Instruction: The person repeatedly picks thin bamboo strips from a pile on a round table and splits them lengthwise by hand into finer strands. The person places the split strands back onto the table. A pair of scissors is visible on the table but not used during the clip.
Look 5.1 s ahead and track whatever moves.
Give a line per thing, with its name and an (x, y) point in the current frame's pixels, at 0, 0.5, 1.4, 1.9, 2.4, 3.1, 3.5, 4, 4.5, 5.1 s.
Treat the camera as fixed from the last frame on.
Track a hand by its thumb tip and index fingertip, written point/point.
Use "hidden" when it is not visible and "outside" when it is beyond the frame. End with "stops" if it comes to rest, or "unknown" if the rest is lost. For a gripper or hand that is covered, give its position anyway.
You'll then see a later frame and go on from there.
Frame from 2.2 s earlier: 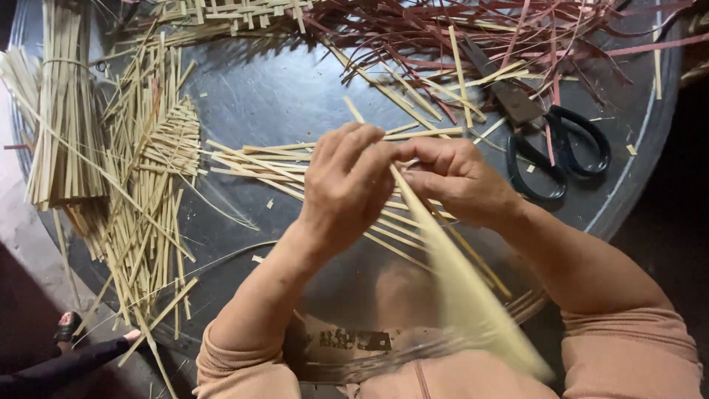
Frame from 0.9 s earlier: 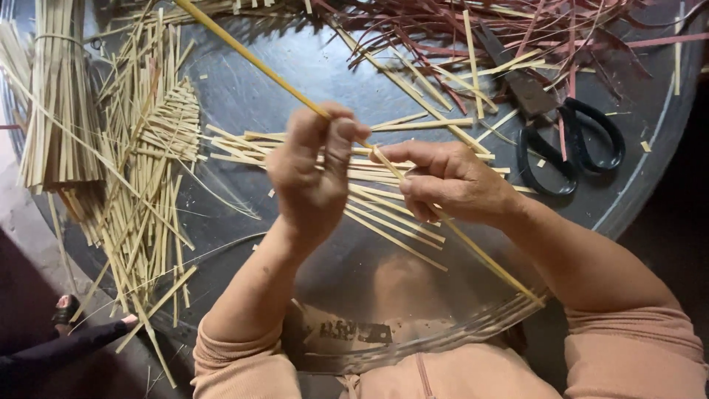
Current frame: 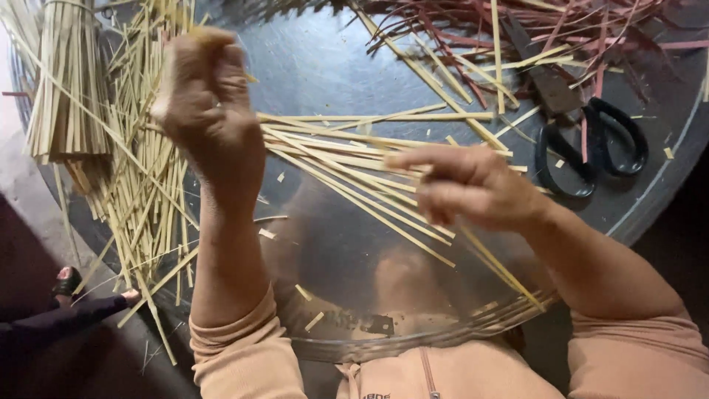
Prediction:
thin yellow bamboo strip: (463, 231) (484, 180) (468, 172) (310, 95) (281, 83) (326, 109) (323, 124) (325, 123) (330, 126) (308, 134)
fine yellow bamboo strand: (194, 28) (493, 113) hidden hidden hidden hidden hidden hidden hidden hidden
left hand: (230, 49)/(236, 44) (306, 151)/(312, 175) (377, 134)/(369, 87) (180, 38)/(177, 34) (109, 40)/(135, 55) (356, 192)/(359, 181) (367, 185)/(364, 183) (369, 187)/(367, 188) (371, 188)/(368, 190) (374, 199)/(374, 175)
right hand: (422, 193)/(389, 169) (452, 118)/(435, 98) (438, 126)/(424, 115) (423, 139)/(415, 150) (426, 131)/(419, 130) (431, 159)/(422, 157) (413, 183)/(410, 170) (423, 171)/(422, 167) (421, 175)/(424, 174) (413, 180)/(412, 184)

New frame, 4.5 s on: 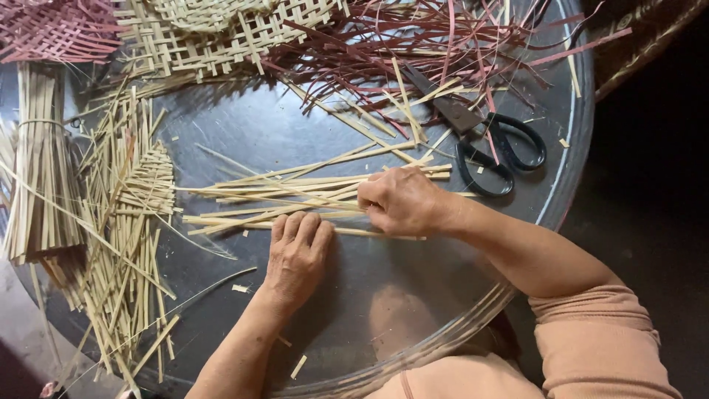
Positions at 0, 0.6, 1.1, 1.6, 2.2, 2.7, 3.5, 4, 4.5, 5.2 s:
thin yellow bamboo strip: (282, 184) (260, 196) (261, 179) (289, 152) (276, 150) stops
thin tan bamboo strip: hidden (276, 213) (236, 232) (238, 233) (236, 235) (240, 230) (255, 178) (281, 163) (269, 152) (269, 152)
left hand: (328, 231)/(326, 232) (330, 240)/(325, 218) (286, 226)/(296, 217) (288, 223)/(294, 214) (287, 226)/(293, 215) (290, 224)/(302, 221) (293, 222)/(296, 210) (302, 224)/(308, 214) (311, 224)/(306, 213) (301, 222)/(293, 207)
right hand: (368, 210)/(372, 208) (355, 216)/(354, 219) (361, 212)/(359, 216) (357, 202)/(357, 193) (361, 218)/(361, 221) (356, 216)/(355, 221) (361, 200)/(348, 207) (378, 168)/(373, 171) (367, 188)/(377, 195) (378, 184)/(386, 190)

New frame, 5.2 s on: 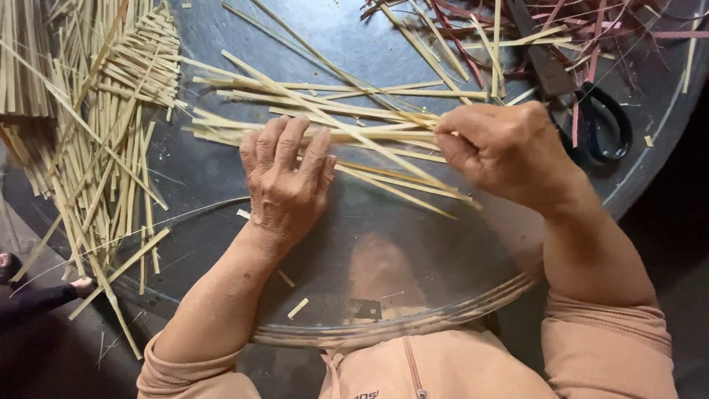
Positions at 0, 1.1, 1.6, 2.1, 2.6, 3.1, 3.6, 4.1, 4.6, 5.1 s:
thin yellow bamboo strip: hidden (238, 155) (205, 125) (247, 208) (258, 214) (271, 217) (292, 234) (297, 247) (298, 243) (288, 230)
left hand: (330, 152)/(327, 132) (282, 140)/(300, 132) (280, 144)/(284, 132) (354, 175)/(350, 166) (373, 170)/(366, 169) (390, 164)/(393, 159) (399, 192)/(402, 170) (395, 199)/(399, 166) (405, 181)/(413, 162) (419, 214)/(417, 189)
right hand: (438, 129)/(447, 140) (415, 134)/(414, 143) (404, 133)/(400, 140) (390, 154)/(387, 157) (400, 151)/(399, 163) (418, 146)/(419, 159) (426, 158)/(429, 169) (413, 181)/(414, 171) (419, 175)/(408, 165) (440, 204)/(426, 200)

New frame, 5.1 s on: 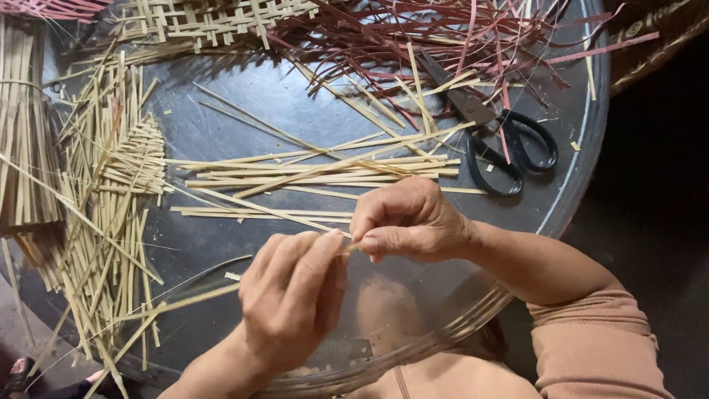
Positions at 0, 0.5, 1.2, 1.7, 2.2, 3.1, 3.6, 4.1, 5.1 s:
thin yellow bamboo strip: (235, 288) (222, 227) (223, 215) (245, 203) (248, 194) (265, 167) (248, 180) (277, 124) (316, 208)
left hand: (345, 256)/(336, 236) (342, 236)/(335, 243) (348, 232)/(348, 232) (355, 220)/(347, 218) (360, 231)/(353, 229) (354, 210)/(342, 224) (335, 206)/(330, 218) (396, 241)/(356, 200) (310, 272)/(318, 255)
right hand: (365, 244)/(357, 243) (370, 236)/(367, 241) (368, 235)/(367, 242) (371, 217)/(361, 221) (372, 225)/(373, 236) (354, 211)/(349, 220) (366, 209)/(356, 213) (372, 216)/(362, 202) (387, 279)/(392, 264)

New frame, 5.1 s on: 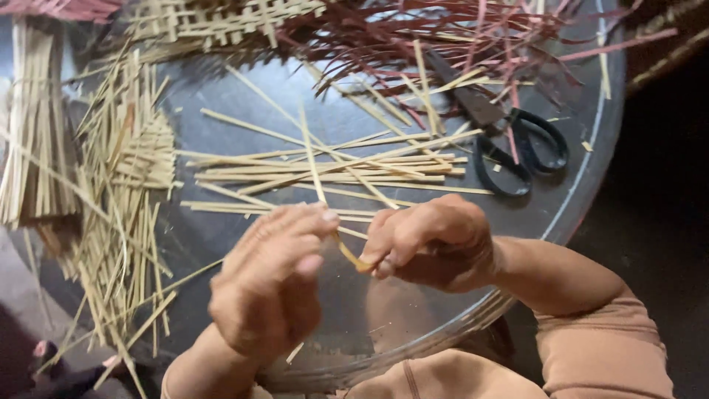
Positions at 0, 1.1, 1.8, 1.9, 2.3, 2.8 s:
thin yellow bamboo strip: (321, 199) (314, 174) (223, 191) (211, 191) (192, 208) (297, 119)
left hand: (314, 262)/(322, 246) (364, 229)/(365, 213) (55, 183)/(97, 177) (20, 180)/(66, 175) outside outside
right hand: (391, 271)/(396, 257) (380, 236)/(365, 218) (357, 251)/(341, 235) (357, 250)/(340, 235) (356, 245)/(342, 234) (376, 182)/(364, 176)

